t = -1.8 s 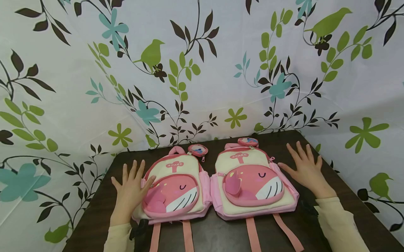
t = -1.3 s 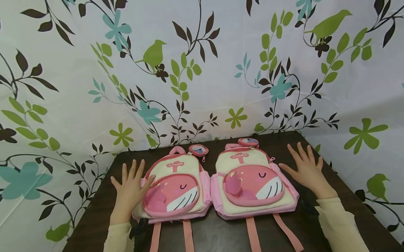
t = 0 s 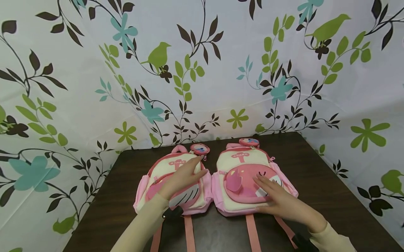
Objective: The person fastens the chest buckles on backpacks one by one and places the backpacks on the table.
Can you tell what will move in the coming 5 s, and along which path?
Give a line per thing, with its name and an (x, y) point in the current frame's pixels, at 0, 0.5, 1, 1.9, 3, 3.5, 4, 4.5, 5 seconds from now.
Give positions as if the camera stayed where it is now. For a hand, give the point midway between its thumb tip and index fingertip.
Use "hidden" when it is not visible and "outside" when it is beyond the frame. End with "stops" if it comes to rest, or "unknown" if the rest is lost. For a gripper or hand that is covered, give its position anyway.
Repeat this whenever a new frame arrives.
pink whale backpack: (253, 181) (253, 181) (253, 180) (252, 178) (238, 165) (241, 166) (244, 167) (249, 166) (252, 164)
left hand: (204, 165) (217, 164) (220, 167) (221, 164) (222, 126) (235, 128) (240, 134) (254, 153) (264, 169)
right hand: (254, 196) (247, 205) (245, 203) (247, 197) (248, 178) (247, 180) (257, 170) (268, 164) (275, 159)

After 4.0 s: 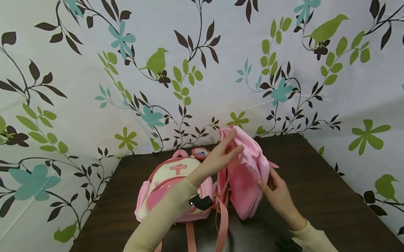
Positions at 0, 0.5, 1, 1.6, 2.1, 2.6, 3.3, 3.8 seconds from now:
pink whale backpack: (245, 171) (249, 170) (253, 168) (255, 164) (250, 166) (249, 171) stops
left hand: (239, 137) (254, 157) (264, 173) (272, 190) (268, 194) (269, 201) (269, 205) (269, 206)
right hand: (258, 174) (269, 167) (276, 162) (283, 158) (283, 167) (286, 175) (287, 180) (287, 180)

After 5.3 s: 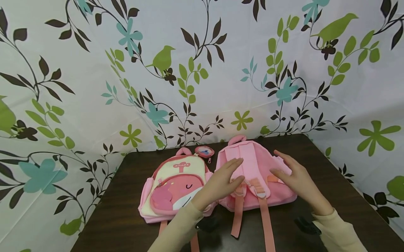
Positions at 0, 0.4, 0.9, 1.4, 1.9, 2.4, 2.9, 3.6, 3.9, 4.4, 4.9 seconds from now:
left hand: (244, 171) (238, 180) (240, 189) (241, 192) (241, 191) (237, 190) (233, 184) (230, 179) (229, 176) (233, 167) (241, 164)
right hand: (274, 162) (264, 173) (255, 184) (254, 189) (253, 193) (252, 192) (250, 190) (248, 188) (250, 184) (253, 171) (251, 167)

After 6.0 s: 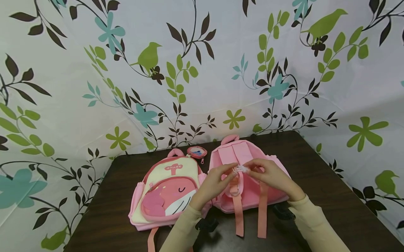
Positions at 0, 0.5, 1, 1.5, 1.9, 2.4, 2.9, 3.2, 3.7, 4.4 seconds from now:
left hand: (238, 171) (240, 173) (238, 172) (239, 175) (240, 176) (240, 177) (242, 179) (245, 184) (246, 191) (246, 193)
right hand: (245, 173) (244, 174) (244, 174) (244, 174) (244, 176) (242, 178) (244, 178) (248, 182) (250, 188) (250, 191)

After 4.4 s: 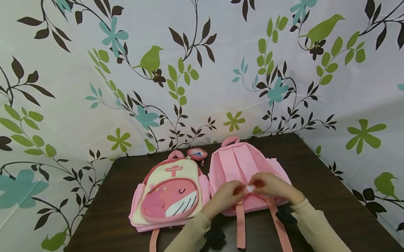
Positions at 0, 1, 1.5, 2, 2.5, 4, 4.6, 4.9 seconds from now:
pink whale backpack: (171, 193) (171, 193) (171, 193) (172, 192) (172, 192) (176, 181) (166, 179) (168, 183)
left hand: (246, 194) (188, 205) (184, 214) (185, 215) (185, 214) (157, 187) (139, 185) (141, 191)
right hand: (250, 192) (217, 192) (199, 204) (200, 205) (200, 207) (199, 181) (191, 192) (191, 196)

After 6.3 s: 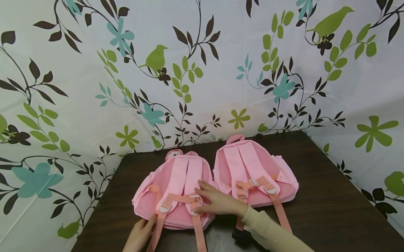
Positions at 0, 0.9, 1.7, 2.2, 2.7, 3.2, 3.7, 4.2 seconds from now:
pink whale backpack: (175, 192) (176, 192) (180, 192) (180, 188) (179, 178) stops
left hand: (151, 220) (151, 227) (151, 208) (164, 211) (170, 199) (171, 197) (168, 190) (189, 182)
right hand: (193, 202) (193, 203) (192, 218) (195, 209) (198, 191) (200, 188) (201, 184) (202, 185)

